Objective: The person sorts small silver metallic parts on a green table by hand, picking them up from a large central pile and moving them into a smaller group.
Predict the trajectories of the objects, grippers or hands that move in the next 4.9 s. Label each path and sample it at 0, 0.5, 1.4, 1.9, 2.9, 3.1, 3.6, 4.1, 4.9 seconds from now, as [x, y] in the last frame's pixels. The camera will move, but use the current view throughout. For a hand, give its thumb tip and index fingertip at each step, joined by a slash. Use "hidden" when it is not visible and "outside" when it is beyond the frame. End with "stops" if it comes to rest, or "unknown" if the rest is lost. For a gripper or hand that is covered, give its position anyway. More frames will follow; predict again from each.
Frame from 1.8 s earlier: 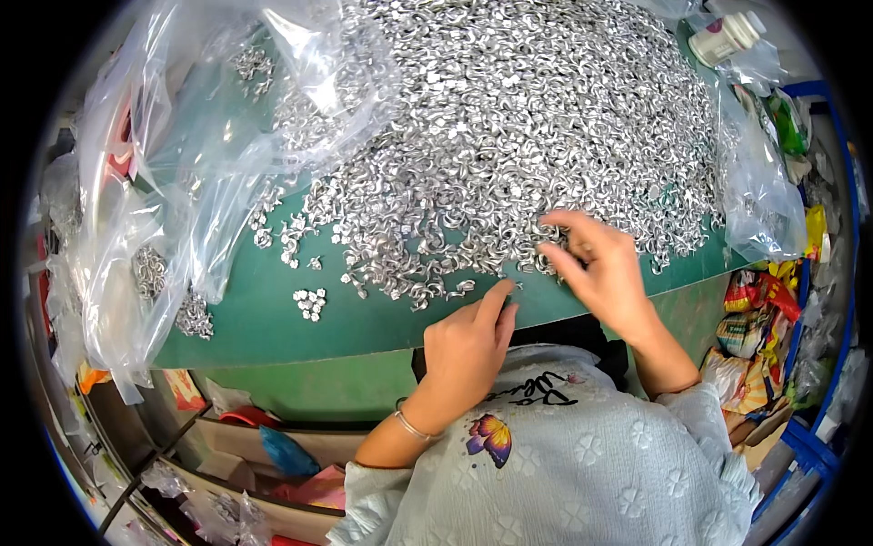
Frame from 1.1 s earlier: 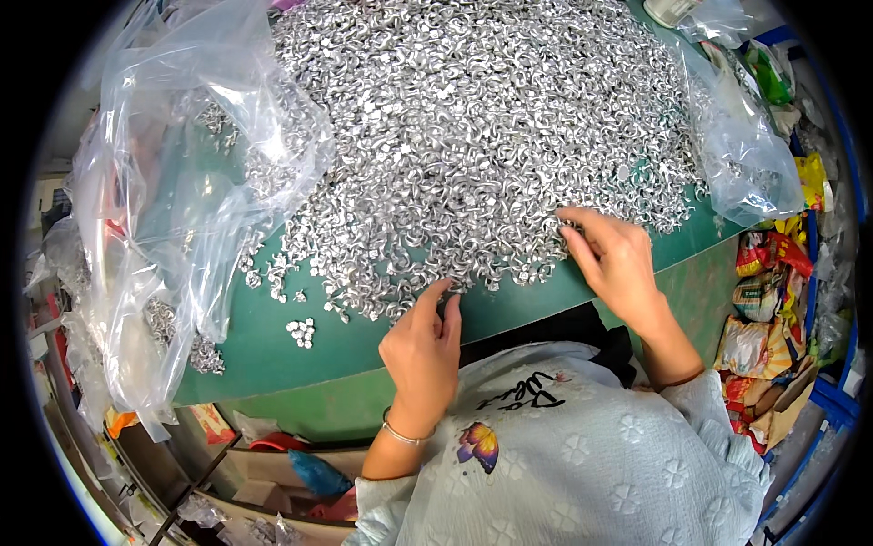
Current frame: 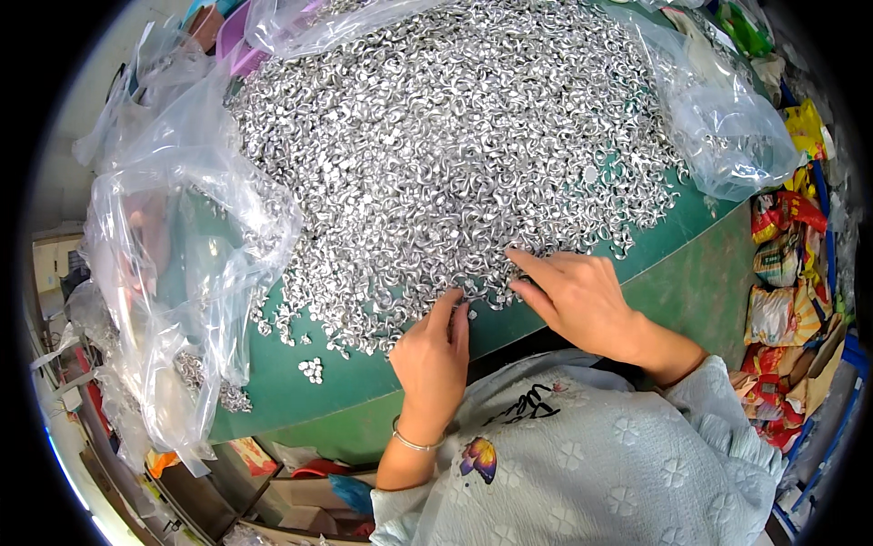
handful of small silver metal parts: hidden hidden hidden hidden [523, 143] [501, 140] [521, 163] [535, 173] hidden
small silver metal ring: hidden hidden hidden hidden hidden hidden [551, 139] [539, 154] [457, 233]
left hand: [460, 308]/[456, 294] [472, 264]/[463, 225] [480, 291]/[479, 265] [510, 195]/[507, 172] [535, 136]/[529, 131] [527, 130]/[524, 129] [540, 127]/[539, 130] [522, 139]/[535, 141] [452, 235]/[457, 232]
right hand: [517, 285]/[515, 249] [511, 275]/[501, 228] [549, 221]/[548, 207] [573, 177]/[574, 169] [608, 133]/[613, 144] [627, 123]/[628, 145] [582, 172]/[584, 161] [599, 150]/[594, 162] [563, 175]/[554, 153]

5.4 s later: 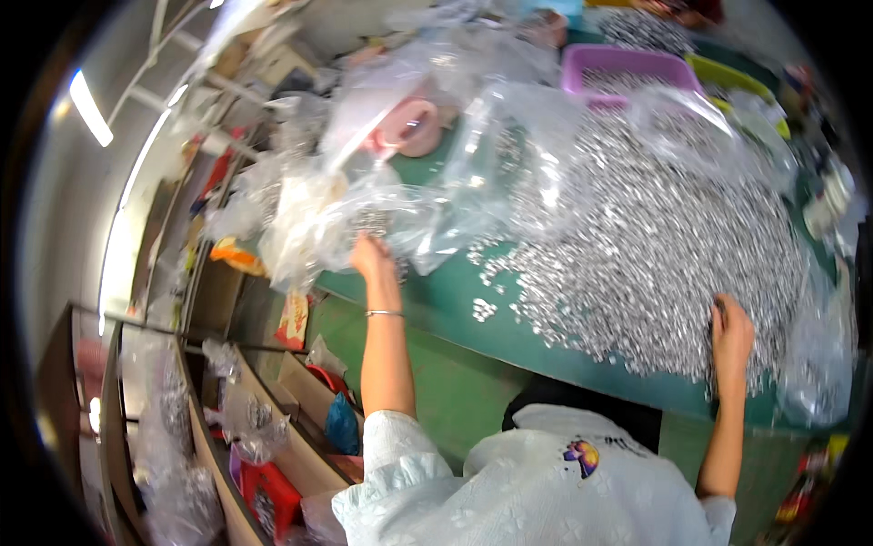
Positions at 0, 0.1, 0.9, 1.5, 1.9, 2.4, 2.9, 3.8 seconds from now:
handful of small silver metal parts: hidden hidden [650, 365] [658, 345] [655, 340] [655, 344] [640, 356] [574, 401]
left hand: [359, 229]/[363, 235] [374, 229]/[378, 240] [675, 343]/[686, 349] [679, 322]/[690, 332] [676, 318]/[686, 326] [677, 321]/[687, 328] [662, 332]/[675, 339] [591, 367]/[588, 393]
right hand: [714, 305]/[717, 294] [719, 307]/[723, 297] [719, 313]/[727, 301] [737, 297]/[735, 287] [730, 301]/[732, 297] [729, 293]/[733, 291] [739, 302]/[742, 305] [570, 325]/[564, 310]

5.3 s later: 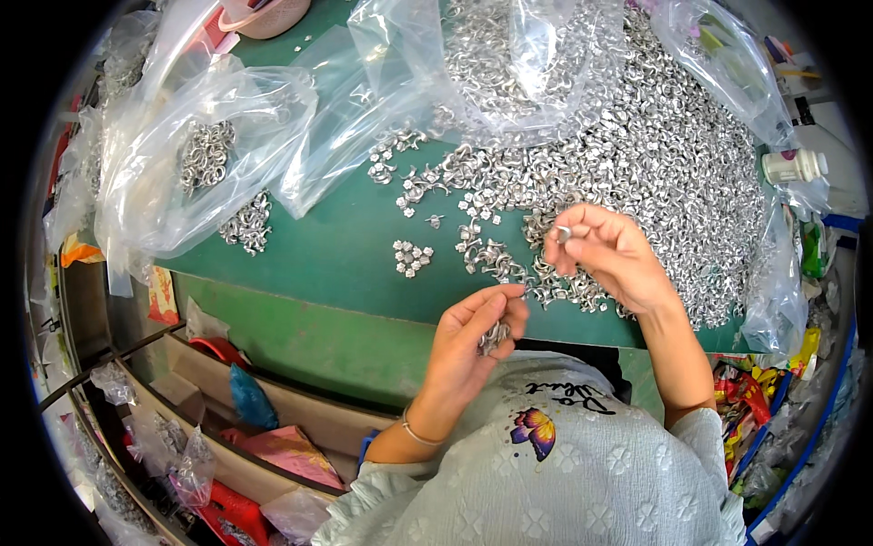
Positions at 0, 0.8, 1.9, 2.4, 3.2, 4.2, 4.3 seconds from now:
handful of small silver metal parts: [494, 336] [524, 319] [512, 305] [501, 284] [480, 245] [493, 284] [494, 284]
left hand: [492, 291]/[519, 288] [524, 276]/[550, 265] [495, 258]/[527, 259] [504, 201]/[502, 187] [501, 203]/[504, 207] [506, 252]/[524, 234] [506, 252]/[524, 234]
right hand: [554, 251]/[546, 243] [541, 187]/[542, 185] [558, 213]/[558, 203] [544, 175]/[542, 174] [532, 165]/[544, 159] [571, 175]/[574, 176] [574, 177]/[576, 179]

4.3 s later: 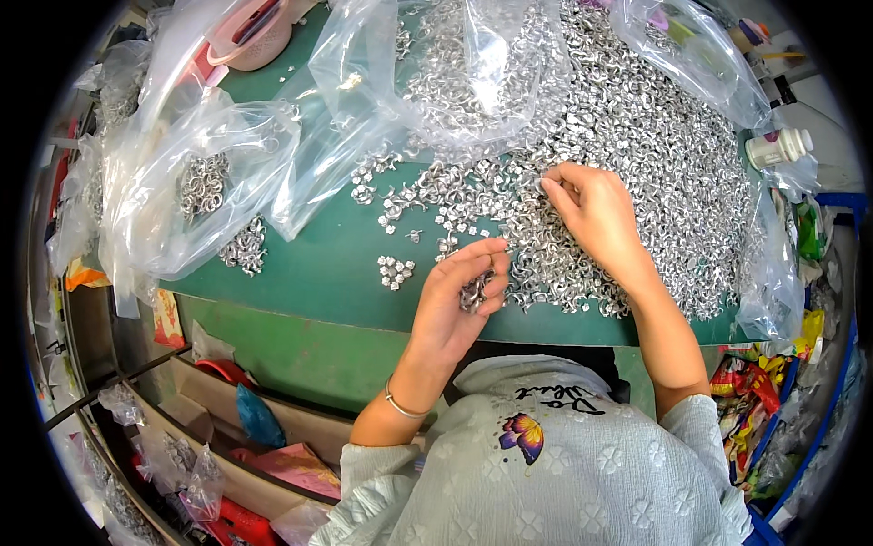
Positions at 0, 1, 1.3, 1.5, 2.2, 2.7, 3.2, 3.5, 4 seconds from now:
handful of small silver metal parts: [475, 291] [501, 266] [506, 269] [495, 264] [508, 291] [466, 309] [475, 311] [490, 304] [509, 306]
small silver metal part: hidden [547, 254] [538, 248] [531, 245] hidden hidden hidden hidden hidden
left hand: [484, 260]/[500, 241] [535, 249]/[546, 245] [527, 250]/[533, 231] [516, 250]/[524, 229] [503, 235]/[522, 244] [445, 248]/[449, 270] [455, 257]/[450, 279] [473, 250]/[474, 274] [493, 258]/[507, 263]
right hand: [548, 183]/[550, 184] [553, 250]/[555, 253] [554, 262]/[559, 255] [567, 243]/[574, 235] [566, 275]/[535, 243] [553, 306]/[553, 263] [529, 227]/[531, 202] [542, 294]/[540, 287] [557, 285]/[556, 259]

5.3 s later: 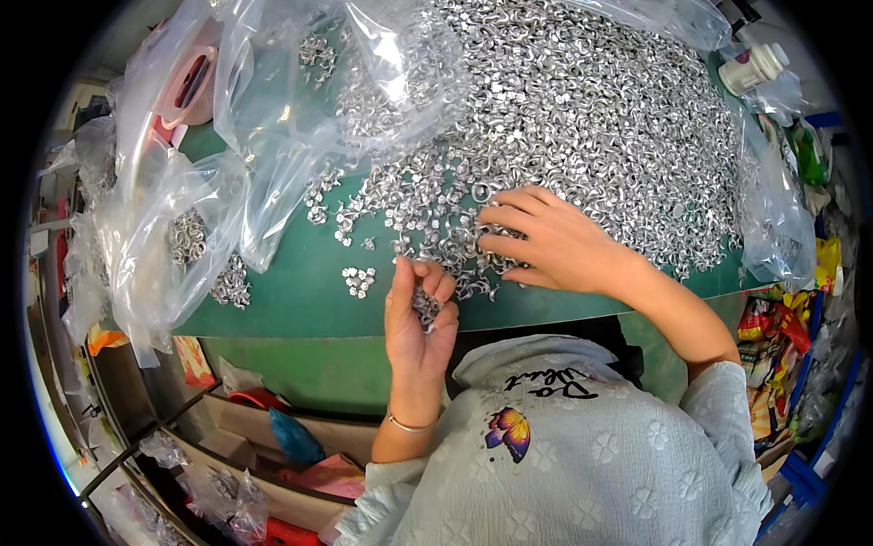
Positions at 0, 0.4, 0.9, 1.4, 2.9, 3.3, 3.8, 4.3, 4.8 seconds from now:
handful of small silver metal parts: [426, 308] [431, 302] [435, 312] [458, 311] [632, 238] [731, 275] hidden hidden hidden
left hand: [389, 262]/[418, 272] [399, 261]/[421, 269] [402, 255]/[425, 297] [456, 258]/[475, 251] [643, 219]/[667, 182] [679, 232]/[710, 216] [547, 171]/[559, 136] [569, 202]/[601, 171] [556, 239]/[572, 178]
right hand: [509, 276]/[487, 246] [569, 261]/[558, 249] [507, 213]/[504, 200] [504, 211]/[503, 205] [627, 201]/[604, 187] [744, 252]/[740, 250] [785, 214]/[784, 203] [606, 273]/[630, 204] [587, 245]/[613, 180]

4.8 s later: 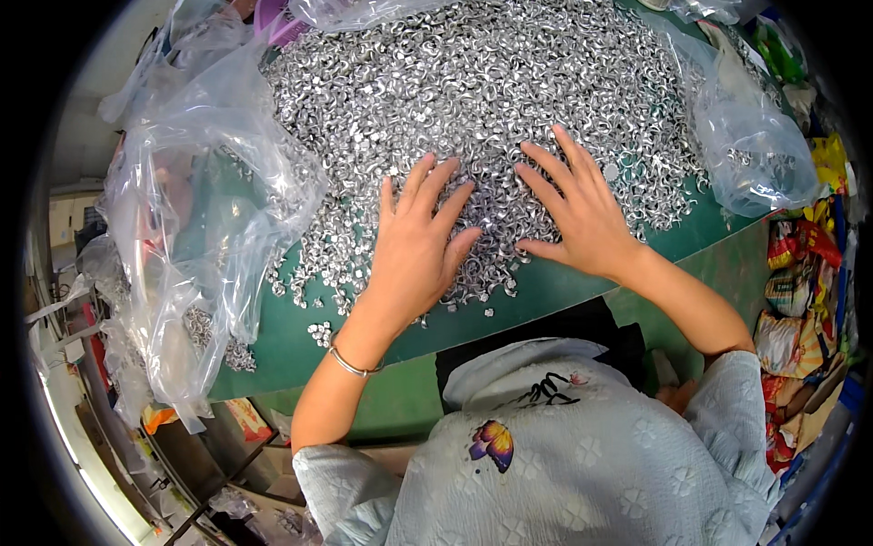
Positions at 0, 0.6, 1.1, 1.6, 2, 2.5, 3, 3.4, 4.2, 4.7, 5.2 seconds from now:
left hand: [480, 249]/[473, 185] [441, 252]/[429, 205] [376, 260]/[367, 242] [383, 269]/[371, 261] [362, 266]/[347, 238] [439, 321]/[436, 284] [430, 344]/[436, 318] [358, 333]/[335, 322] [342, 329]/[333, 317] [343, 337]/[334, 322] [358, 328]/[351, 319]
right hand: [523, 242]/[522, 168] [527, 180]/[534, 141] [525, 192]/[522, 172] [494, 249]/[490, 239] [426, 272]/[395, 245] [500, 261]/[475, 250] [470, 331]/[429, 285] [460, 321]/[424, 280] [412, 311]/[387, 292] [382, 339]/[354, 322] [385, 266]/[367, 257]

